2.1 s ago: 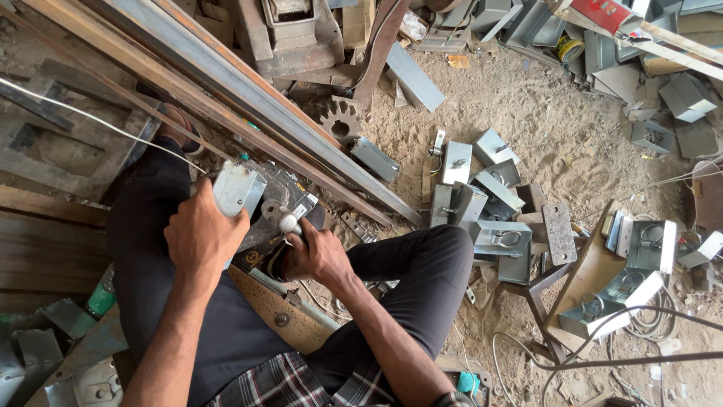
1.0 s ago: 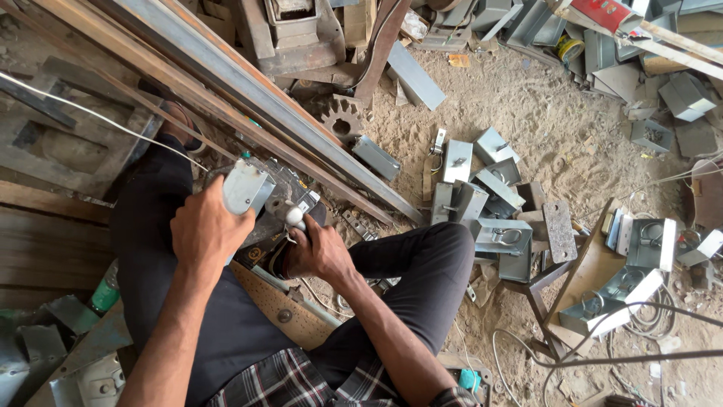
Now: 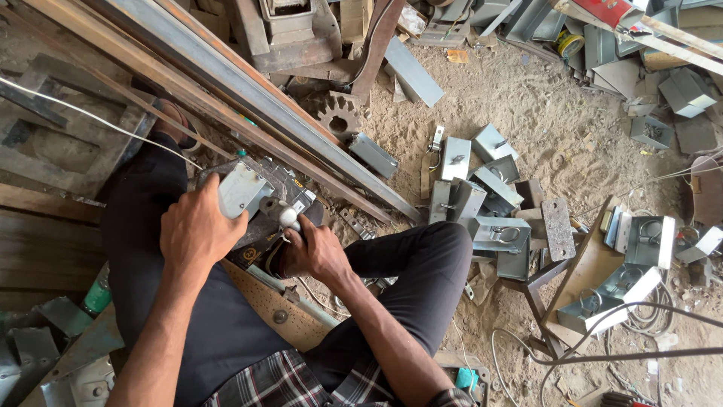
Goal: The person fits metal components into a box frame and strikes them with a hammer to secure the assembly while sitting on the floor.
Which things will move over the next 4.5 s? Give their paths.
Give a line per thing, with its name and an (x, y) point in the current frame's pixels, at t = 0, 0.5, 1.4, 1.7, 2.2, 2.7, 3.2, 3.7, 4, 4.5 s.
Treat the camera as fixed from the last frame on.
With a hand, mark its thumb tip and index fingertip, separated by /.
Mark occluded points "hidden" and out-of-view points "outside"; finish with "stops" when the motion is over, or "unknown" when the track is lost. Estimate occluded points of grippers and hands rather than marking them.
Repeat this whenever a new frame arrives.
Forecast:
galvanized metal box: (238, 193) (238, 193) (240, 192) (239, 194) (246, 190) (249, 191) (247, 191) (249, 193) (246, 191) (254, 193)
ball-peen hammer: (288, 222) (288, 221) (288, 222) (289, 222) (301, 211) (276, 162) (296, 220) (280, 239) (280, 238) (345, 195)
left hand: (244, 210)/(217, 191) (244, 210)/(217, 190) (230, 210)/(224, 179) (245, 210)/(222, 179) (251, 205)/(225, 176) (251, 207)/(226, 184) (251, 209)/(222, 181) (250, 206)/(222, 183) (248, 203)/(221, 183) (252, 210)/(229, 184)
right hand: (287, 229)/(292, 225) (286, 230)/(292, 224) (287, 229)/(293, 226) (288, 230)/(293, 226) (306, 222)/(310, 215) (280, 179)/(293, 185) (304, 227)/(306, 228) (283, 247)/(293, 237) (284, 242)/(290, 233) (343, 213)/(340, 211)

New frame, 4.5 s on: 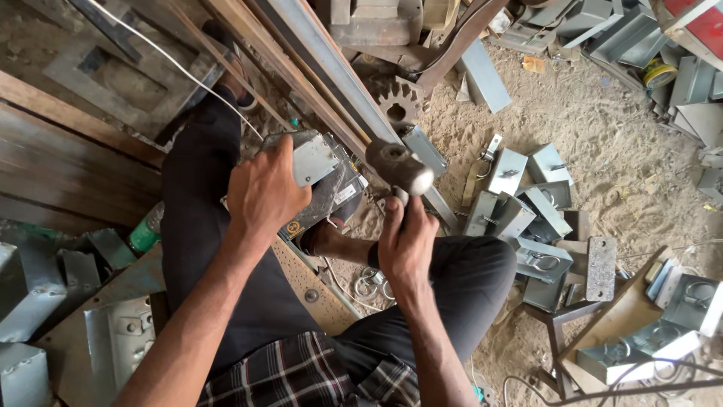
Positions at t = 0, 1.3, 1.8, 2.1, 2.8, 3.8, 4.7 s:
ball-peen hammer: (400, 183) (336, 203) stops
right hand: (395, 201)/(389, 198) (333, 211)/(335, 207) stops

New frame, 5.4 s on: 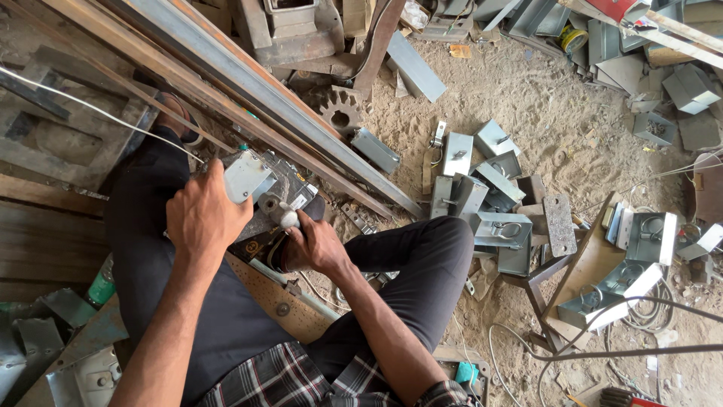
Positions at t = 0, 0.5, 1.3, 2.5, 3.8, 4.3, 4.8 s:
ball-peen hammer: (288, 219) (288, 219) (286, 219) (285, 218) (285, 220) (286, 220) (305, 204)
right hand: (287, 225)/(293, 225) (288, 225)/(293, 222) (286, 224)/(293, 224) (285, 225)/(292, 226) (285, 226)/(293, 227) (287, 225)/(292, 223) (307, 215)/(302, 222)

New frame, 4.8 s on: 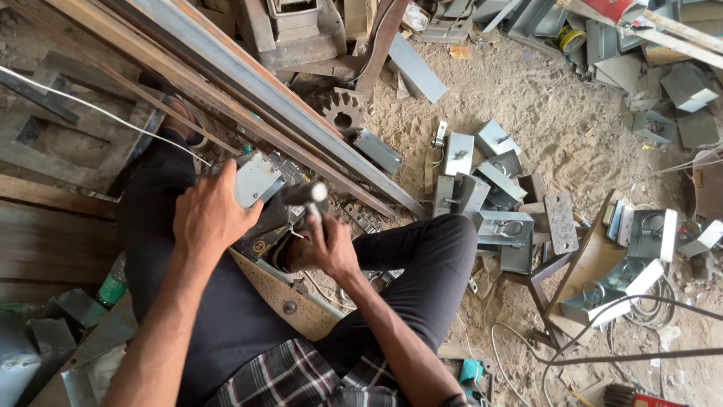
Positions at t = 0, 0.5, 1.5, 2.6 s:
galvanized metal box: (253, 182) (251, 178) (256, 181) (238, 184)
ball-peen hammer: (311, 206) (289, 170) (316, 219) (330, 206)
left hand: (256, 200)/(230, 171) (254, 195)/(230, 171) (270, 203)/(236, 167) (269, 215)/(198, 152)
right hand: (313, 216)/(308, 224) (297, 195)/(307, 186) (319, 228)/(323, 230) (332, 225)/(340, 218)

